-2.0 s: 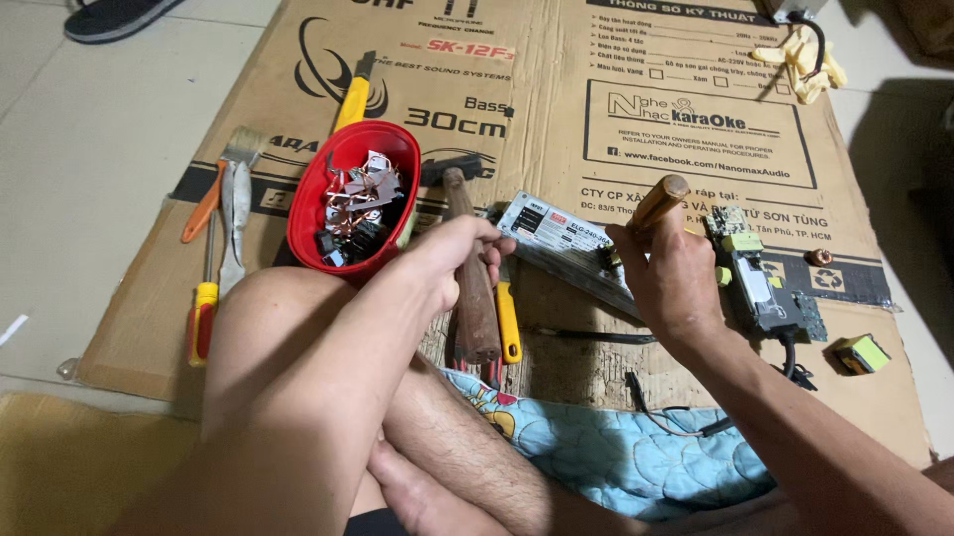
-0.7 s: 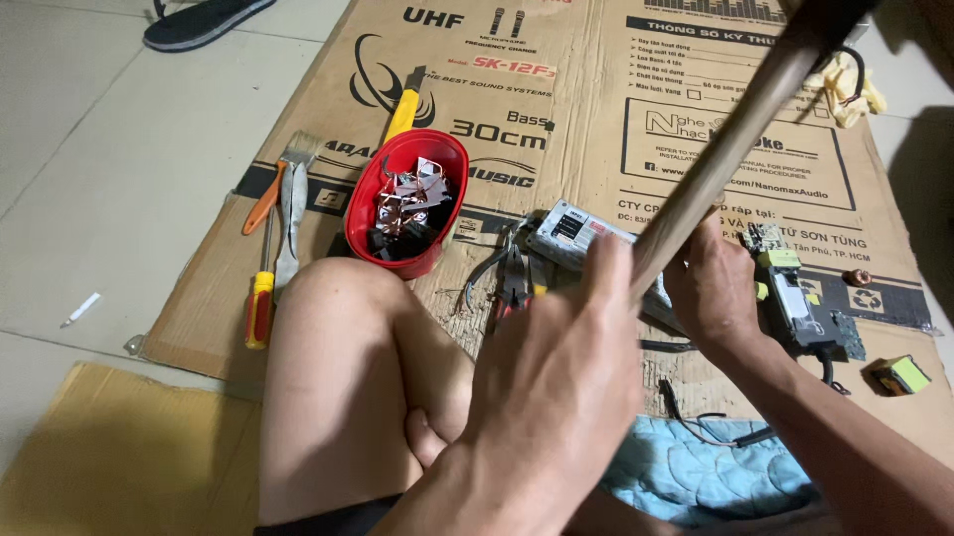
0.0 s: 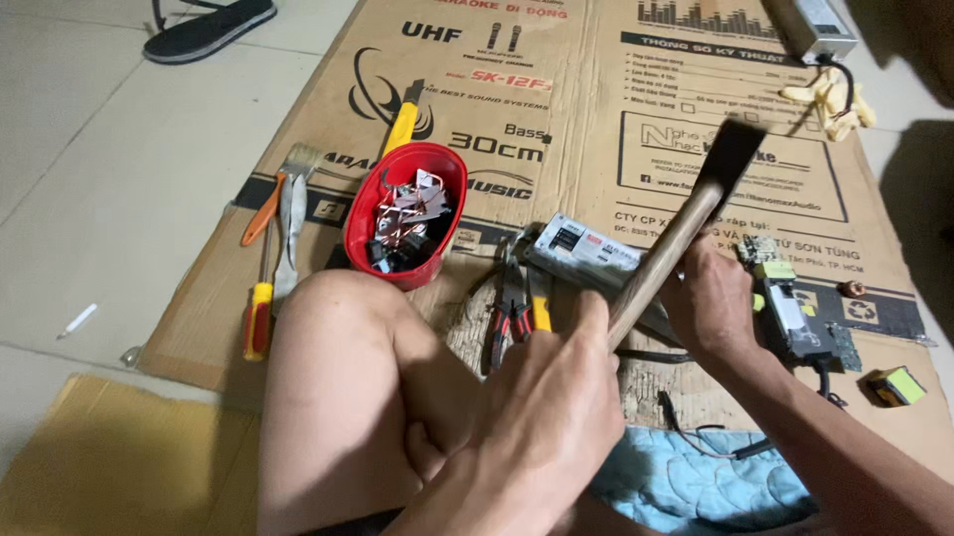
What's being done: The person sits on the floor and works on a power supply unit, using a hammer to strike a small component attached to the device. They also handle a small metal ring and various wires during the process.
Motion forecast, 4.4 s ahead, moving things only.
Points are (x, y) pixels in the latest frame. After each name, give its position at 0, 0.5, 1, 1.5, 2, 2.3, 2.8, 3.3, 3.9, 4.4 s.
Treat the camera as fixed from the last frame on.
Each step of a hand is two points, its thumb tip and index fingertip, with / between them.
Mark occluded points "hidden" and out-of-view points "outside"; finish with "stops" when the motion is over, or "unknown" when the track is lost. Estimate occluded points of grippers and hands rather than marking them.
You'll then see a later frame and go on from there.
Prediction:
wooden-handled hammer: (663, 256) (527, 226) (525, 236) stops
amber-handled screwdriver: hidden (755, 239) (759, 279) (698, 281) (704, 285) (705, 284) (704, 282) (713, 284) (736, 252) (732, 209)
small yellow-taped transformer: (674, 270) (674, 270) (674, 270) (690, 269) (693, 272) (697, 270) (691, 269) (703, 273) (674, 266) (672, 252)
left hand: (595, 357)/(593, 317) (531, 262)/(517, 263) (598, 274)/(598, 255) (656, 292)/(664, 275) (654, 280)/(657, 273) (661, 276)/(660, 275) (657, 272)/(654, 280) (576, 248)/(569, 228) (642, 284)/(647, 263) (634, 274)/(645, 250)
right hand: (668, 266)/(686, 267) (727, 226)/(741, 241) (748, 283)/(736, 268) (670, 291)/(690, 281) (669, 291)/(676, 290) (673, 288)/(683, 288) (684, 288)/(686, 286) (691, 277)/(671, 299) (736, 257)/(721, 253) (715, 217)/(720, 217)

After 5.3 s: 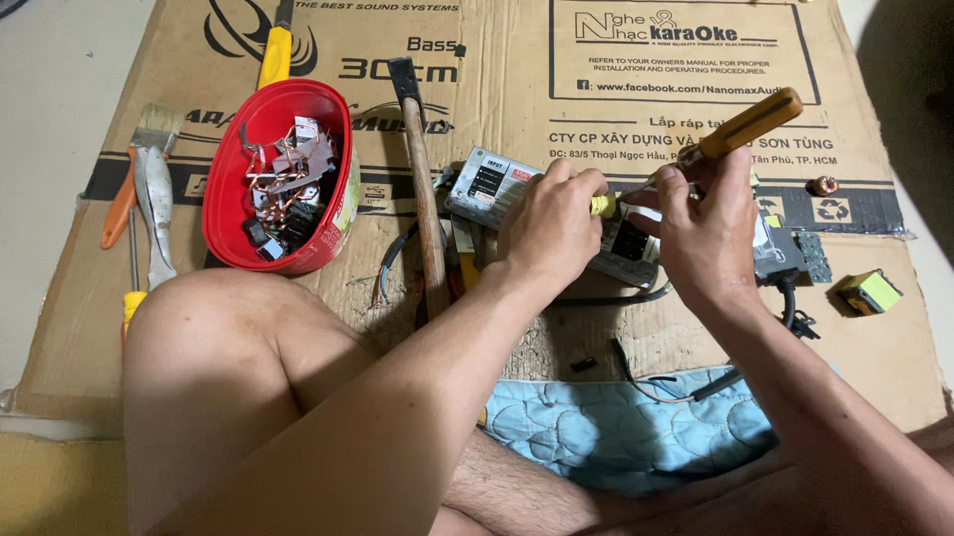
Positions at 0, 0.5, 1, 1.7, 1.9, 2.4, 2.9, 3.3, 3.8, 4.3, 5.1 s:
amber-handled screwdriver: (698, 153) (694, 159) (677, 186) (653, 198) (668, 186) (661, 159) (673, 158) (691, 155) (669, 160) (684, 156) (687, 146)
small yellow-taped transformer: (602, 205) (599, 202) (591, 207) (581, 204) (578, 204) (590, 202) (587, 201) (593, 207) (595, 210) stops
left hand: (587, 220)/(600, 193) (577, 214)/(606, 192) (564, 213)/(598, 194) (559, 222)/(580, 185) (557, 222)/(564, 185) (583, 226)/(586, 188) (598, 218)/(583, 194) (590, 231)/(575, 198) (583, 232)/(572, 202) (590, 229)/(582, 200) (597, 221)/(572, 200)
right hand: (663, 167)/(691, 157) (646, 176)/(685, 141) (643, 193)/(681, 180) (621, 209)/(651, 210) (630, 191)/(655, 184) (635, 180)/(657, 158) (649, 173)/(670, 150) (662, 169)/(689, 150) (646, 169)/(671, 152) (651, 167)/(682, 150) (644, 158)/(675, 142)

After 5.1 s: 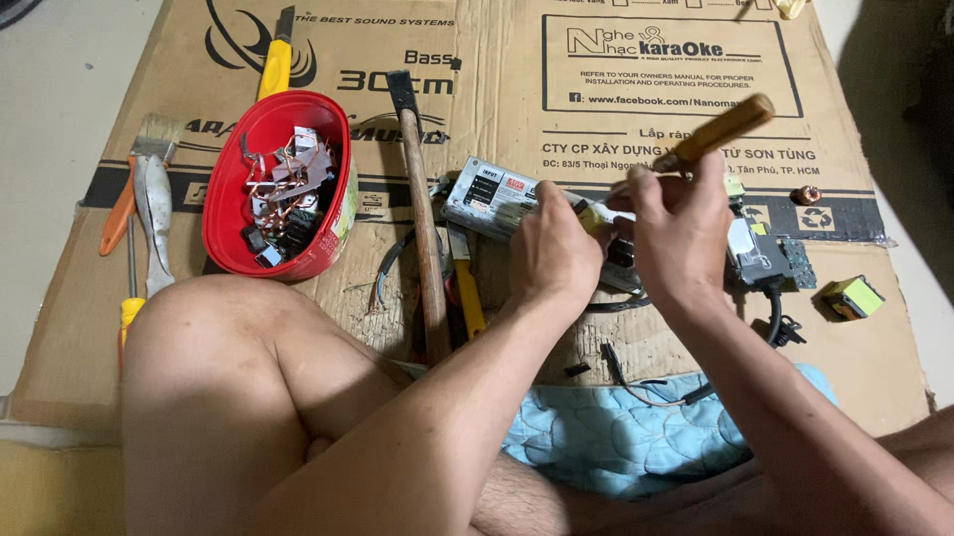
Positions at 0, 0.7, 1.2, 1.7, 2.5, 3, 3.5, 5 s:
wooden-handled hammer: (423, 211) (423, 211) (423, 211) (423, 211) (430, 189) (382, 139) (396, 167) (424, 218)
amber-handled screwdriver: (674, 158) (593, 151) (569, 152) (572, 158) (571, 163) (582, 164) (632, 161) (649, 202)
small yellow-taped transformer: (593, 219) hidden hidden hidden hidden hidden hidden (560, 277)
left hand: (589, 229)/(565, 210) (545, 199)/(549, 213) (550, 201)/(564, 212) (457, 253)/(409, 229) (419, 266)/(439, 283) (388, 220)/(404, 267) (405, 195)/(411, 222) (551, 262)/(550, 264)
right hand: (633, 169)/(662, 154) (583, 176)/(588, 156) (573, 182)/(578, 166) (555, 200)/(577, 178) (560, 194)/(578, 175) (582, 194)/(593, 186) (613, 191)/(628, 179) (625, 224)/(682, 229)

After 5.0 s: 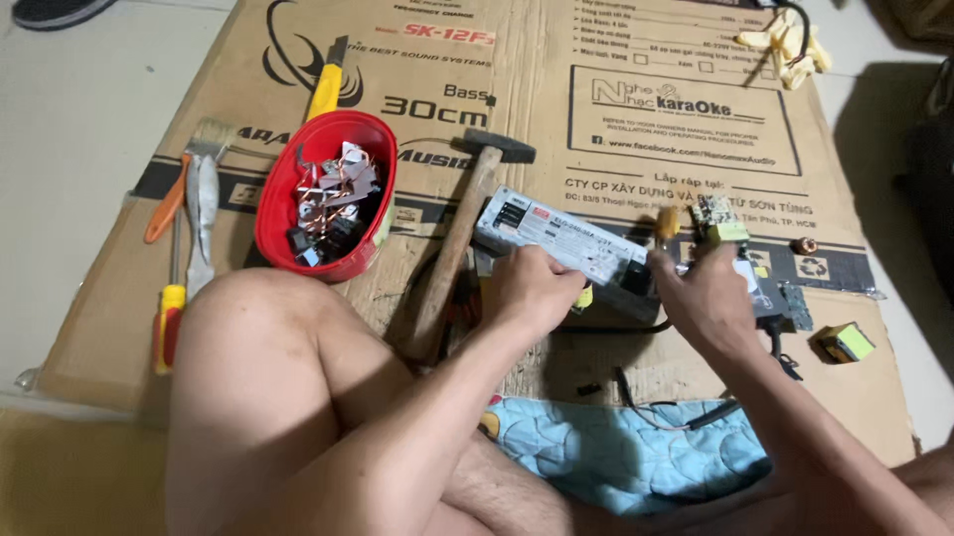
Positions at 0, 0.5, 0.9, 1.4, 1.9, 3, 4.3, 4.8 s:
amber-handled screwdriver: (665, 238) (628, 213) (628, 213) (628, 213) (628, 213) (628, 213) (631, 212) (656, 185)
small yellow-taped transformer: (583, 298) (585, 300) (581, 301) (583, 294) (595, 280) (591, 260) (603, 247) (584, 242)
left hand: (576, 283)/(573, 286) (578, 305)/(571, 302) (568, 290)/(564, 291) (559, 280)/(553, 265) (601, 305)/(588, 278) (573, 262)/(577, 254) (598, 260)/(595, 236) (578, 257)/(587, 234)
right hand: (642, 256)/(694, 266) (572, 313)/(588, 289) (575, 302)/(575, 295) (603, 297)/(595, 286) (609, 289)/(603, 261) (581, 276)/(600, 257) (643, 236)/(647, 222) (643, 223)/(649, 220)

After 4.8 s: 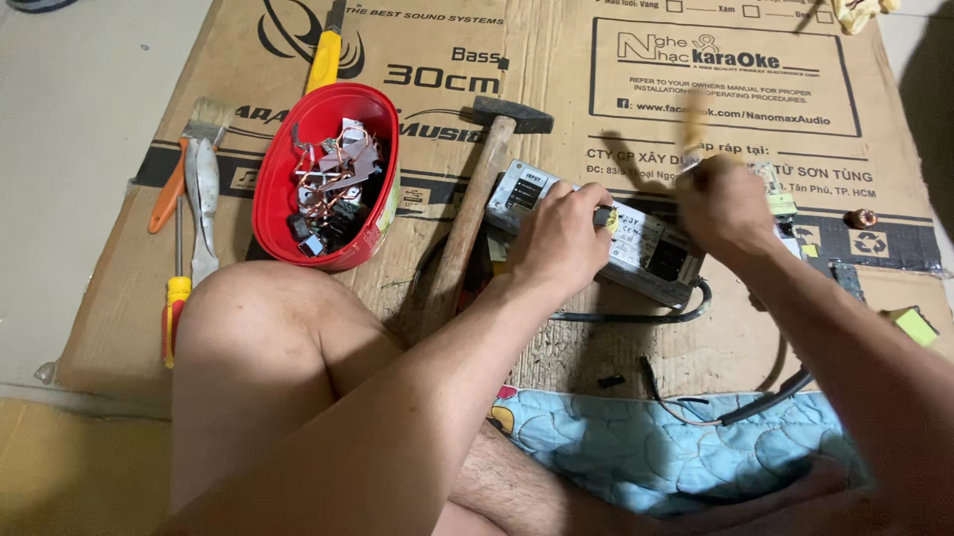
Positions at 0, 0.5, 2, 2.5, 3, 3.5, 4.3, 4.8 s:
wooden-handled hammer: (471, 211) (471, 211) (471, 211) (471, 211) (471, 211) (471, 211) (473, 218) (465, 279)
amber-handled screwdriver: (690, 152) (704, 164) (669, 158) (646, 143) (618, 157) (624, 169) (648, 169) (638, 175)
small yellow-taped transformer: (607, 219) (611, 222) (616, 224) (620, 225) hidden hidden (619, 241) (619, 241)
left hand: (601, 235)/(610, 210) (598, 239)/(611, 205) (593, 239)/(603, 222) (578, 231)/(592, 225) (570, 214)/(582, 225) (560, 248)/(577, 232) (493, 239)/(479, 254) (492, 295)/(496, 290)
right hand: (674, 195)/(681, 191) (663, 186)/(673, 178) (631, 195)/(637, 188) (621, 188)/(633, 169) (621, 225)/(612, 171) (613, 217)/(621, 195) (627, 220)/(638, 203) (618, 211)/(631, 202)

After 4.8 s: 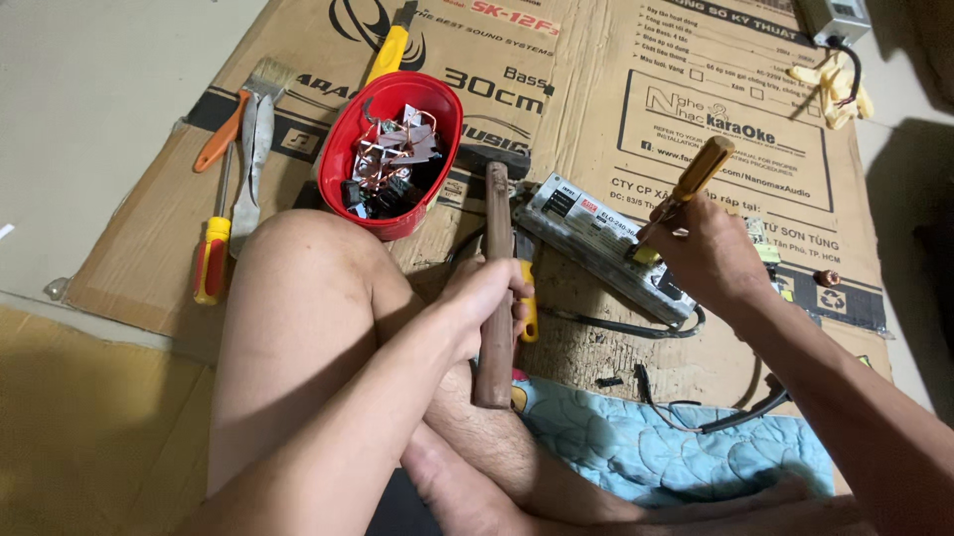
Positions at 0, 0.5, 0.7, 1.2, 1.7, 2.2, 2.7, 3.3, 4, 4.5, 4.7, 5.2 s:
wooden-handled hammer: (498, 268) (498, 267) (499, 268) (505, 257) (505, 257) (505, 257) (505, 257) (505, 257) (505, 257) (571, 180) (750, 105) (715, 202)
amber-handled screwdriver: (678, 198) (681, 214) (725, 218) (705, 263) (733, 251) (777, 229) (715, 196) (715, 203) (697, 205) (690, 201) (696, 201) (677, 225)
small yellow-taped transformer: (644, 255) (638, 271) (624, 275) (591, 282) (600, 280) (635, 251) stops
left hand: (523, 285)/(522, 283) (522, 286)/(517, 284) (524, 280)/(506, 277) (577, 301)/(578, 281) (598, 295)/(594, 274) (626, 263)/(633, 239) (611, 269)/(629, 242) (615, 268)/(632, 240) (539, 245)/(503, 203) (564, 237)/(549, 161) (707, 145)/(752, 21) (614, 261)/(670, 195)
right hand: (649, 228)/(659, 224) (654, 246)/(657, 240) (686, 247)/(691, 237) (710, 291)/(701, 291) (730, 271)/(712, 271) (718, 240)/(718, 238) (680, 225)/(693, 221) (680, 227)/(690, 224) (660, 234)/(674, 235) (659, 235)/(669, 231) (665, 235)/(674, 240) (661, 232)/(666, 237)

